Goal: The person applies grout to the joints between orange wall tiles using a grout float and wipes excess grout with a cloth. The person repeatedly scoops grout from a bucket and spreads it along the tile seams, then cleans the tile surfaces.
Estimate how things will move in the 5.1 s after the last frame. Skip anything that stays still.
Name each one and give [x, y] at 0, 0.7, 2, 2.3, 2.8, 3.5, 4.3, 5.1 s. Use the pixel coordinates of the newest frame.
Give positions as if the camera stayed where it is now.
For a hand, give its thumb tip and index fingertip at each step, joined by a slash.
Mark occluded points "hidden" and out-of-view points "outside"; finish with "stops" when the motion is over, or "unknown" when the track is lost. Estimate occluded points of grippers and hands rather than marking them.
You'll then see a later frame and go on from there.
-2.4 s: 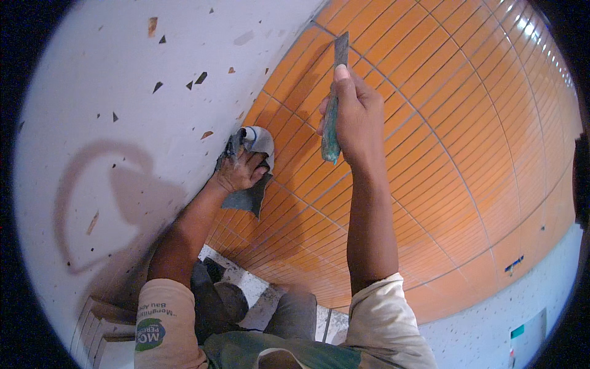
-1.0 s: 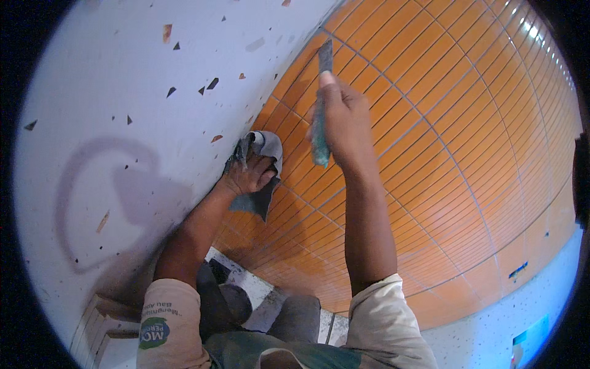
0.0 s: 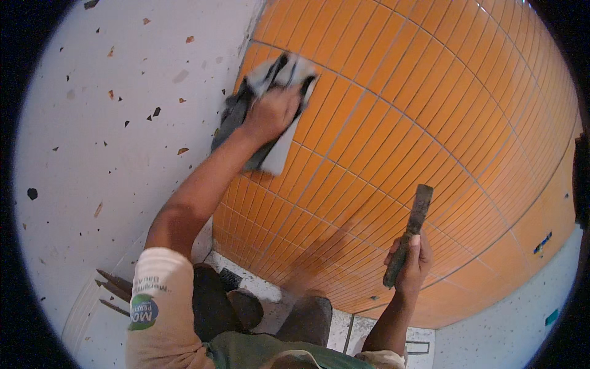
gray and black cloth: [265, 114] [279, 101] [297, 97] [295, 80] [317, 92] outside hidden hidden
green-handled putty knife: [409, 236] [417, 260] [419, 282] [416, 276] [412, 278] [435, 117] hidden hidden
left hand: [291, 102]/[294, 89] [315, 69]/[290, 52] [327, 66]/[316, 53] [334, 45]/[323, 32] [359, 84]/[351, 54] outside unknown
right hand: [417, 234]/[403, 235] [425, 260]/[411, 261] [424, 282]/[414, 283] [423, 277]/[411, 279] [417, 277]/[407, 275] [448, 126]/[421, 128] unknown

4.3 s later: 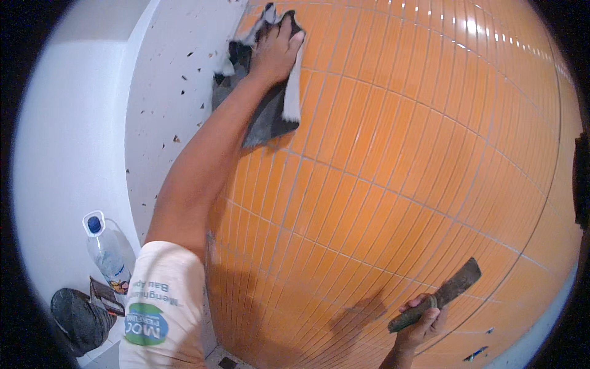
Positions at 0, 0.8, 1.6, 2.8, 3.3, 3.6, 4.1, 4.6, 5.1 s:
gray and black cloth: [261, 78] [278, 37] [243, 77] [263, 81] [266, 85] [271, 85] [270, 84] [264, 85] [255, 111]
green-handled putty knife: [437, 298] [468, 335] [490, 342] [395, 44] [373, 35] [369, 29] [388, 31] [403, 18] [377, 28]
left hand: [300, 40]/[289, 20] [322, 6]/outside [265, 43]/[256, 27] [275, 49]/[280, 38] [277, 49]/[280, 37] [277, 47]/[282, 38] [278, 48]/[283, 40] [278, 49]/[280, 41] [269, 85]/[271, 71]
right hand: [436, 309]/[437, 284] [473, 337]/[471, 329] [495, 344]/[495, 332] [378, 22]/[389, 26] [349, 16]/[367, 21] [345, 21]/[366, 34] [363, 12]/[381, 22] outside [358, 7]/[368, 11]

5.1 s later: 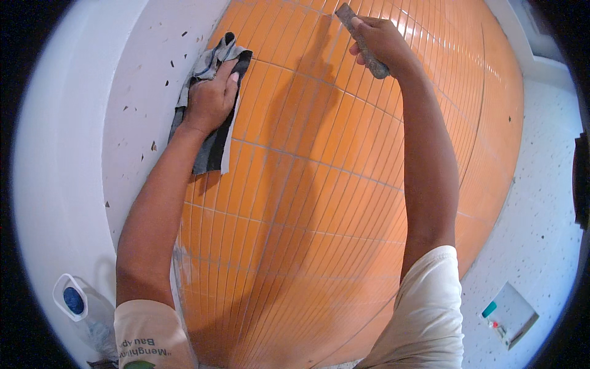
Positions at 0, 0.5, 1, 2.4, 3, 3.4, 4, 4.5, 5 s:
green-handled putty knife: [361, 42] [380, 27] [368, 24] [421, 115] [370, 62] [359, 33] [361, 42] [363, 76] [355, 86]
left hand: [234, 75]/[234, 59] [234, 76]/[233, 61] [234, 73]/[234, 60] [224, 76]/[223, 66] [228, 78]/[231, 67] [233, 77]/[234, 67] stops
right hand: [357, 21]/[354, 22] [360, 2]/[370, 26] outside/[357, 14] [433, 109]/[418, 112] [368, 42]/[365, 34] [349, 14]/[350, 15] [350, 21]/[349, 20] [348, 52]/[345, 51] [343, 61]/[340, 56]

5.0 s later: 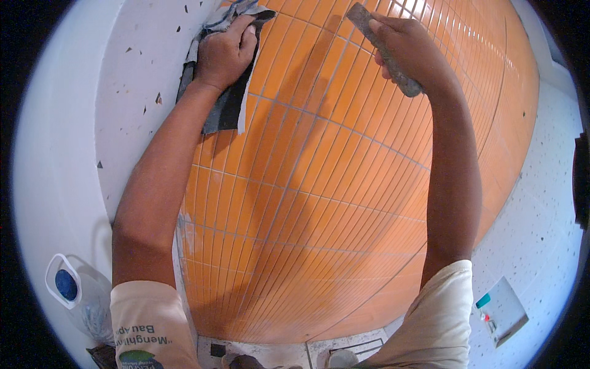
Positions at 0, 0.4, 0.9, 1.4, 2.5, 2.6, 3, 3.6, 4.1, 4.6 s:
gray and black cloth: [223, 67] [223, 66] [220, 82] [223, 89] [220, 107] [221, 107] [224, 108] [225, 110] [224, 115] [226, 117]
green-handled putty knife: [383, 50] [377, 53] [350, 109] [338, 156] [312, 169] [306, 179] [319, 165] [320, 167] [311, 191] [304, 174]
right hand: [374, 22]/[369, 19] [373, 28]/[367, 23] [344, 85]/[344, 77] [332, 134]/[334, 119] [301, 159]/[309, 137] [297, 167]/[304, 144] [312, 150]/[323, 130] [313, 153]/[321, 137] [304, 183]/[309, 161] [295, 160]/[302, 138]

